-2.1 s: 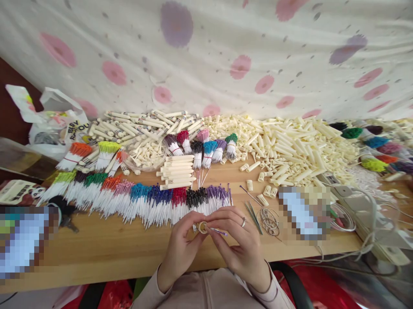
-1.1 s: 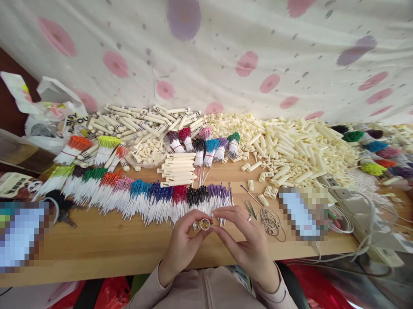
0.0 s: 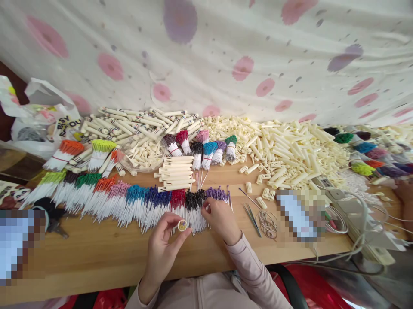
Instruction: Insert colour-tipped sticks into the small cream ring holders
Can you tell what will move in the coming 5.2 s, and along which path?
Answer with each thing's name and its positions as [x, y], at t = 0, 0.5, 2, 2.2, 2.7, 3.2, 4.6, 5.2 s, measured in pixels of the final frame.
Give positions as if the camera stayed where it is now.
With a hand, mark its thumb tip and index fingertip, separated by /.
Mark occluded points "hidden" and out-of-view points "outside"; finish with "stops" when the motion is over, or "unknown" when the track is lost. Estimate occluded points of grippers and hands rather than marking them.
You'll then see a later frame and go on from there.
cream cylindrical ring holder: [182, 226] [188, 227] [193, 229] [185, 229] [168, 229] [168, 231] [182, 236] [186, 233]
red-tipped stick: hidden hidden hidden hidden hidden [179, 223] [193, 239] hidden
left hand: [188, 226]/[182, 225] [194, 226]/[189, 224] [200, 228]/[194, 226] [191, 227]/[185, 227] [175, 228]/[166, 228] [174, 230]/[166, 230] [185, 233]/[181, 233] [194, 233]/[188, 231]
right hand: [205, 208]/[203, 209] [218, 216]/[216, 219] [217, 222]/[213, 218] [209, 210]/[206, 212] [186, 210]/[187, 213] [180, 211]/[183, 212] [192, 239]/[188, 240] [201, 242]/[191, 228]

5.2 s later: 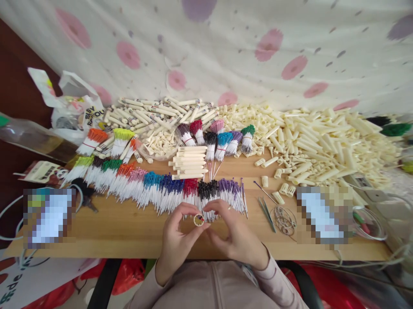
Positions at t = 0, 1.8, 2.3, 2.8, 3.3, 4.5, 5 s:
cream cylindrical ring holder: [199, 220] [214, 225] [214, 221] [212, 222] [216, 215] [232, 221] [232, 221]
blue-tipped stick: hidden hidden hidden hidden hidden [216, 218] [240, 219]
left hand: [206, 220]/[200, 218] [203, 227]/[212, 221] [202, 222]/[213, 220] [201, 223]/[205, 210] [168, 195]/[165, 202] [212, 220]/[204, 201] [224, 225]/[238, 217]
right hand: [212, 229]/[203, 215] [213, 219]/[203, 218] [212, 216]/[205, 217] [214, 216]/[206, 217] [214, 219]/[211, 221] [218, 209]/[224, 222] [218, 210]/[227, 226]

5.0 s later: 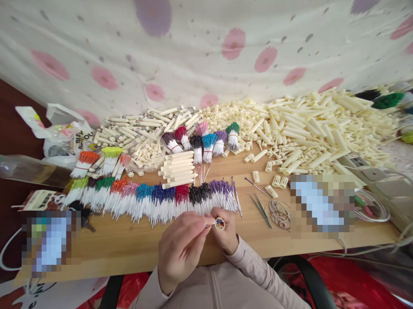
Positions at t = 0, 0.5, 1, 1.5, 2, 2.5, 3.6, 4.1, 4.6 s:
cream cylindrical ring holder: [220, 223] [220, 222] [219, 220] [216, 222] [219, 219] [217, 222] [218, 218] [216, 219] [214, 217]
left hand: [203, 229]/[205, 222] [208, 225]/[221, 218] [210, 221]/[220, 215] [217, 224]/[216, 209] [151, 207]/[155, 204] [145, 201]/[146, 201] [137, 200]/[135, 197] [149, 199]/[147, 193] [202, 214]/[205, 213]

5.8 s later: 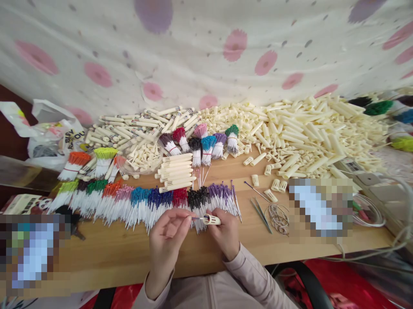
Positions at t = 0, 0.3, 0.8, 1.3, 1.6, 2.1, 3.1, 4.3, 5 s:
cream cylindrical ring holder: [211, 221] [212, 220] [214, 221] [212, 225] stops
pink-tipped stick: [196, 218] [157, 214] hidden hidden hidden hidden hidden hidden hidden
turquoise-tipped stick: hidden hidden hidden [126, 209] [137, 206] [208, 232] hidden hidden hidden
left hand: [187, 217]/[186, 218] [131, 209]/[124, 210] [130, 199]/[129, 199] [132, 205]/[131, 208] [139, 207]/[127, 197] [199, 235]/[205, 227] [208, 232]/[212, 223] [124, 205]/[126, 207] [114, 203]/[115, 205]

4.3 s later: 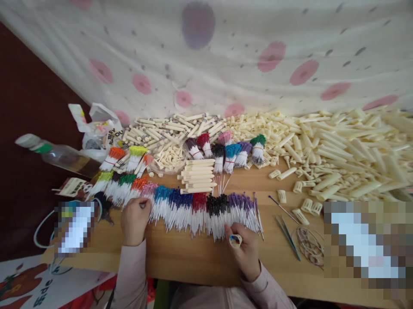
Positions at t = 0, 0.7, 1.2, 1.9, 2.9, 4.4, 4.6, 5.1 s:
pink-tipped stick: hidden [135, 202] [203, 233] hidden hidden hidden hidden hidden
orange-tipped stick: hidden hidden hidden hidden hidden hidden [126, 194] [172, 213]
left hand: [147, 200]/[148, 202] [140, 197]/[140, 199] [194, 228]/[185, 212] [233, 249]/[248, 244] [221, 231]/[233, 219] [134, 191]/[134, 192] [130, 192]/[129, 190] [168, 212]/[155, 195]

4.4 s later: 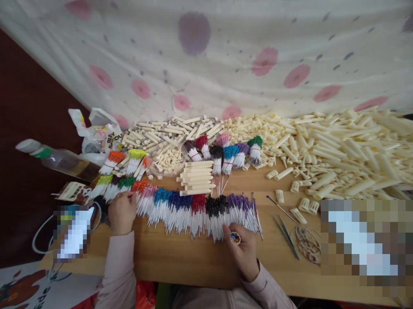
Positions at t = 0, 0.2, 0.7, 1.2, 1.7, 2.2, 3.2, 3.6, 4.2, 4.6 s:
orange-tipped stick: hidden [126, 197] [172, 215] hidden hidden hidden hidden hidden hidden hidden
left hand: [133, 195]/[134, 196] [129, 195]/[129, 194] [168, 214]/[155, 197] [226, 254]/[239, 253] [225, 250]/[236, 251] [225, 250]/[240, 252] [230, 244]/[236, 245] [166, 217]/[169, 215] [137, 198]/[135, 202] [125, 194]/[126, 195]

